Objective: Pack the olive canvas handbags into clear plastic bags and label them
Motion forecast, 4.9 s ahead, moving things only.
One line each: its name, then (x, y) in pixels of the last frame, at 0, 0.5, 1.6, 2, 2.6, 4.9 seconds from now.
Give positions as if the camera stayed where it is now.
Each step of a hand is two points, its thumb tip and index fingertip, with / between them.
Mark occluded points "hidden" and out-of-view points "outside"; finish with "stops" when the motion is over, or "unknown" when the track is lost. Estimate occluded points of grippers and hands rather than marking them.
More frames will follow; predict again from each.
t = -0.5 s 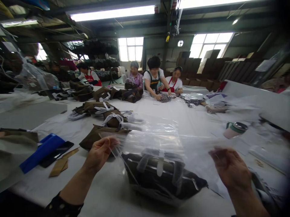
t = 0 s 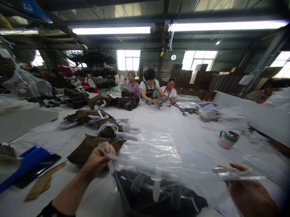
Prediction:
olive handbag in clear plastic bag: (158, 190) (157, 186) (151, 172) (151, 170) (151, 155) hidden
left hand: (109, 156)/(109, 153) (107, 154)/(113, 153) (120, 186)/(121, 193) (121, 178)/(131, 178) (146, 159)/(149, 150) unknown

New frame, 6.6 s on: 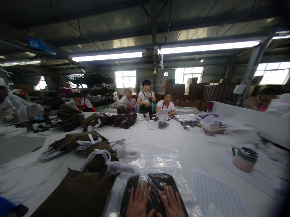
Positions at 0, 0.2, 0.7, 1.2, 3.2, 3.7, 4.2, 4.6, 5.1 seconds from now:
olive handbag in clear plastic bag: (153, 196) (153, 196) (153, 197) (152, 197) outside outside outside outside outside
left hand: (148, 206)/(150, 188) (148, 206)/(150, 188) (149, 207)/(150, 189) (148, 205)/(151, 189) outside unknown
right hand: (159, 211)/(158, 191) (159, 211)/(159, 191) (159, 213)/(159, 192) (158, 213)/(159, 191) outside outside outside outside outside

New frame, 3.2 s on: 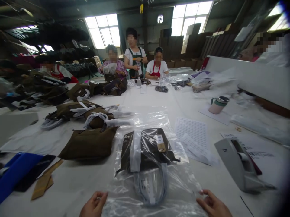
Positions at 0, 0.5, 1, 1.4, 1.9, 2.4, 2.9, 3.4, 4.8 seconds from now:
olive handbag in clear plastic bag: (147, 158) (147, 156) (147, 154) (145, 152) stops
small sheet of barcode labels: (197, 149) (197, 149) (192, 145) (194, 147) (197, 146) (197, 146) (198, 145) (201, 145) (186, 154)
white barcode sticker: hidden hidden hidden hidden hidden hidden (191, 140) (191, 141) (152, 144)
right hand: (198, 198)/(199, 195) (210, 185)/(211, 180) (193, 147)/(195, 142) (196, 148)/(193, 141) (195, 145)/(194, 139) (195, 146)/(194, 139) (196, 146)/(194, 139) (197, 148)/(194, 140) (153, 147)/(153, 151)

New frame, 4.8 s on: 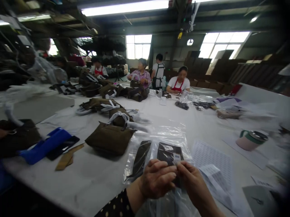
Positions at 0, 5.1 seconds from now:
olive handbag in clear plastic bag: (156, 162) (156, 170)
left hand: (172, 186)/(174, 177) (127, 198)/(129, 199)

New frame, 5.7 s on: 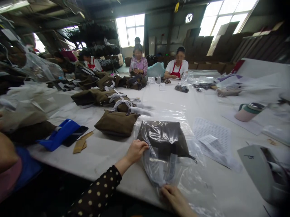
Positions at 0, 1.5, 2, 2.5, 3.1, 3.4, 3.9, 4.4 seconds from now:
olive handbag in clear plastic bag: (163, 146) hidden hidden (167, 143) (162, 141) (163, 138) (164, 142) (165, 157)

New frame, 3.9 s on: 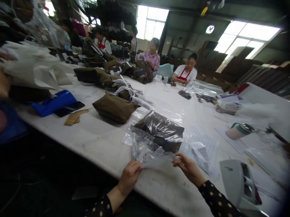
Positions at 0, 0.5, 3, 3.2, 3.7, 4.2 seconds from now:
olive handbag in clear plastic bag: (158, 136) (155, 149) (154, 140) (154, 137) (151, 140) (158, 138)
left hand: (141, 168)/(144, 169) (122, 178)/(126, 181) (145, 155)/(145, 142) (145, 156)/(143, 142) (143, 157)/(146, 147) (130, 140)/(132, 142)
right hand: (176, 163)/(174, 159) (167, 167)/(167, 171) (187, 160)/(194, 164) (145, 148)/(149, 147) (169, 132)/(170, 125) (153, 164)/(149, 159)

